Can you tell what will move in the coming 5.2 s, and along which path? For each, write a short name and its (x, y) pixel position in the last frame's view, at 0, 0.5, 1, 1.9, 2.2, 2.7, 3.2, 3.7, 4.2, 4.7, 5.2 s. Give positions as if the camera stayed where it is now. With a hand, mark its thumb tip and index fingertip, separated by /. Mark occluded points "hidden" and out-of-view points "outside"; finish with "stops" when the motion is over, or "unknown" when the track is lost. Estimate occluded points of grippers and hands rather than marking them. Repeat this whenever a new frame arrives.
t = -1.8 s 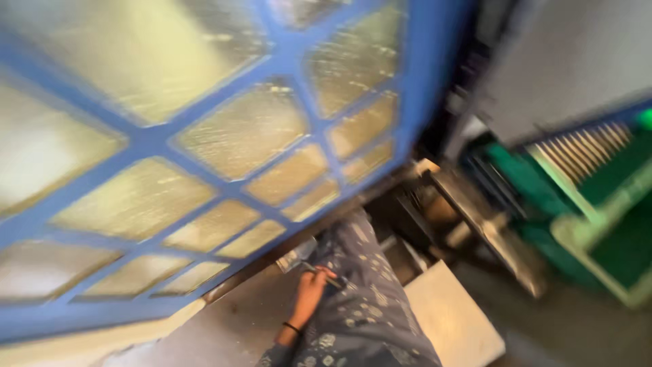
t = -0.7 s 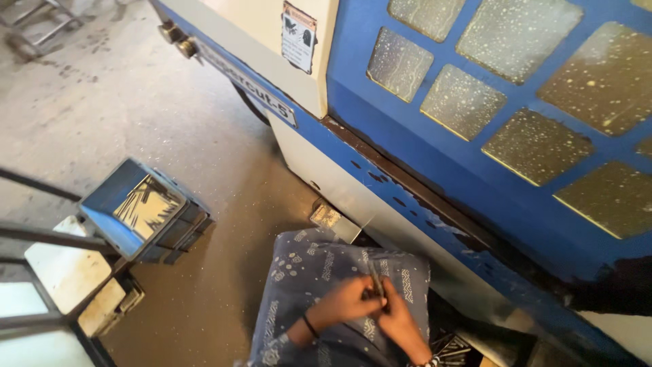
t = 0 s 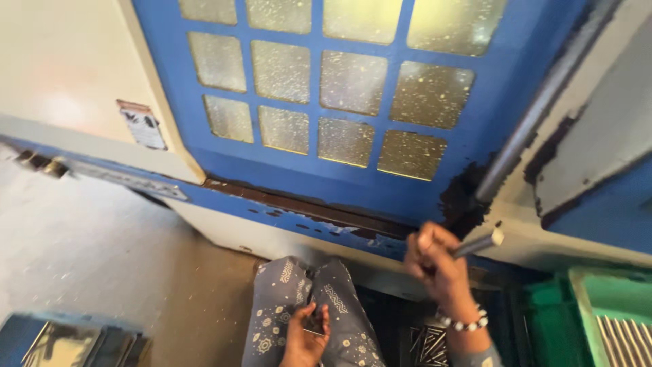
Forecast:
blue sliding machine door with windows: (331, 92) (331, 92) (331, 92) (331, 92) (331, 92) (331, 92) (331, 92) (331, 92) (331, 92) (331, 92) (376, 64)
flat slotted metal gauge: (314, 322) (329, 298) (515, 103) (517, 141) (511, 146) (509, 149) (506, 151) (505, 148) (504, 150) (504, 152) (498, 153)
dull steel rod: (469, 248) (499, 192) (539, 178) (519, 185) (531, 185) (537, 194) (535, 195) (537, 194) (536, 195) (533, 193) (510, 203)
left hand: (311, 307)/(314, 307) (335, 283)/(332, 276) (554, 107)/(537, 87) (542, 153)/(534, 141) (537, 154)/(530, 141) (534, 154)/(534, 144) (531, 156)/(530, 146) (532, 155)/(527, 147) (530, 157)/(528, 148) (527, 159)/(525, 148) (521, 163)/(518, 150)
right hand: (424, 237)/(428, 254) (481, 162)/(509, 139) (519, 147)/(514, 144) (495, 180)/(511, 153) (495, 182)/(508, 157) (499, 183)/(517, 152) (496, 186)/(518, 151) (498, 184)/(515, 152) (498, 186)/(513, 153) (497, 185)/(511, 154) (489, 191)/(506, 163)

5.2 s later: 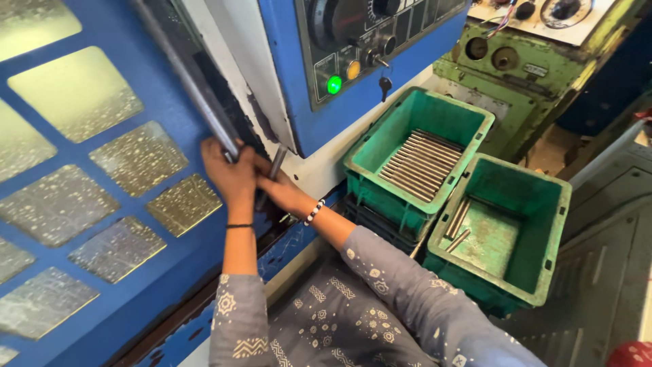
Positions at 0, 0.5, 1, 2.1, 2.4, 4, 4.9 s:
blue sliding machine door with windows: (97, 173) (80, 209) (36, 292) outside outside outside hidden
dull steel rod: (272, 173) (299, 205) (281, 239) (111, 274) (104, 269) (58, 239) (58, 239)
shiny machined steel rod: hidden hidden hidden (38, 257) (43, 251) (37, 256) (319, 164)
left hand: (245, 150)/(235, 145) (215, 168)/(206, 169) (139, 224)/(128, 226) outside outside outside unknown
right hand: (255, 178)/(247, 155) (279, 205)/(278, 216) (277, 257)/(279, 252) (54, 240)/(59, 250) (58, 232)/(57, 239) (28, 269)/(46, 240) (328, 167)/(324, 150)

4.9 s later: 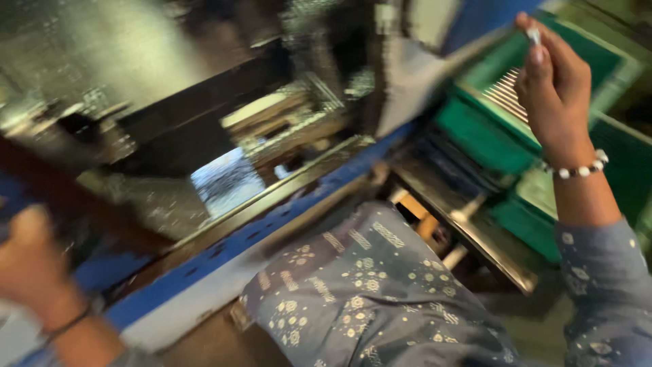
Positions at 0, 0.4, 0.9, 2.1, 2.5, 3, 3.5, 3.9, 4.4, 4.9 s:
flat slotted metal gauge: hidden hidden hidden (342, 227) (315, 280) (359, 185) (385, 168) (408, 159) (364, 212) (310, 251)
shiny machined steel rod: (533, 38) outside (454, 100) (437, 106) (397, 136) (385, 124) (399, 141) (416, 145) (409, 143) (427, 83)
right hand: (536, 48)/(516, 28) (553, 5)/outside (455, 114)/(461, 106) (440, 118)/(437, 109) (407, 140)/(399, 131) (396, 130)/(394, 134) (406, 139)/(406, 138) (421, 148)/(423, 148) (413, 150)/(404, 153) (438, 87)/(430, 84)

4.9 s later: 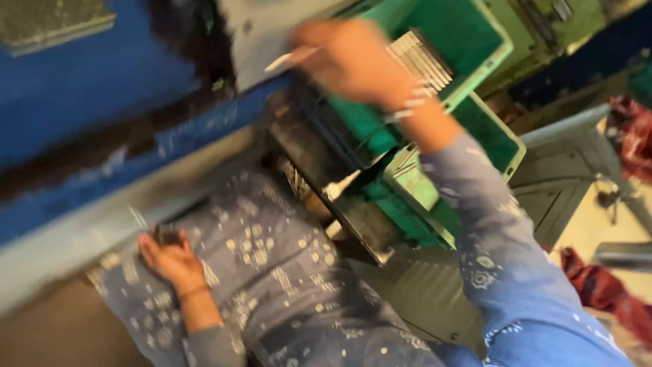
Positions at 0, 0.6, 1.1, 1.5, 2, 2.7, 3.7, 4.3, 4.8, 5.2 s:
flat slotted metal gauge: (168, 238) (160, 251) (158, 245) (161, 246) (172, 248) (190, 248) (188, 264) (135, 151) (117, 51) (115, 55)
dull steel rod: hidden hidden hidden hidden hidden (420, 160) (147, 68) (175, 34) (176, 23) (178, 32)
left hand: (142, 246)/(147, 238) (140, 261)/(157, 244) (136, 252)/(154, 234) (138, 251)/(153, 239) (150, 243)/(164, 239) (174, 237)/(194, 235) (164, 254)/(173, 252) (159, 138)/(147, 129) (157, 50)/outside (170, 57)/(155, 11)
right hand: (300, 68)/(292, 61) (385, 87)/(379, 80) (417, 104)/(414, 98) (426, 145)/(423, 137) (400, 166)/(397, 163) (440, 170)/(446, 162) (167, 74)/(153, 58) (162, 57)/(159, 38) (163, 58)/(173, 73) (167, 70)/(171, 75)

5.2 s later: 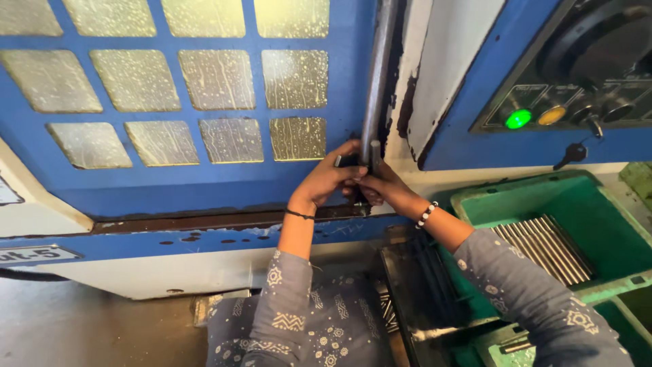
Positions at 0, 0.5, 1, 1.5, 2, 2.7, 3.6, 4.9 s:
flat slotted metal gauge: (338, 162) (340, 169) (342, 174) (345, 177) stops
dull steel rod: (375, 160) (377, 180) (377, 174) (377, 173) (377, 173) (377, 172) (372, 172) (372, 174)
left hand: (365, 172)/(369, 147) (351, 179)/(375, 158) (358, 180)/(364, 151) stops
right hand: (358, 177)/(358, 180) (355, 182)/(351, 188) (356, 180)/(355, 180) (360, 182)/(358, 173) (361, 184)/(357, 171) (362, 183)/(359, 176) (358, 185)/(357, 170) (357, 184)/(356, 166)

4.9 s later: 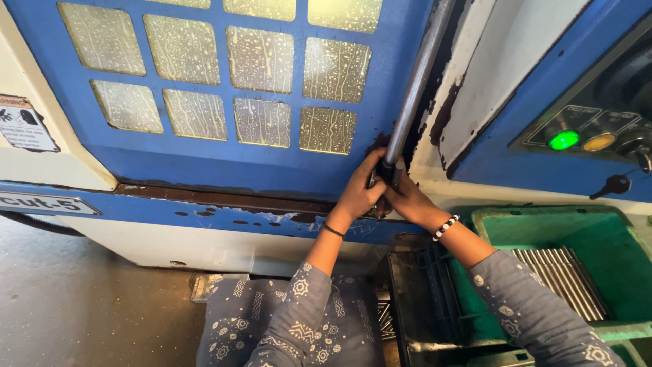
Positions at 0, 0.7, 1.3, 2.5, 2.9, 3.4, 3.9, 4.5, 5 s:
right hand: (381, 184)/(382, 165) (379, 183)/(379, 168) (381, 185)/(386, 156) (380, 184)/(377, 178) (379, 184)/(377, 177) (379, 183)/(376, 179) (379, 184)/(375, 180) (378, 183)/(375, 178) (379, 183)/(377, 172)

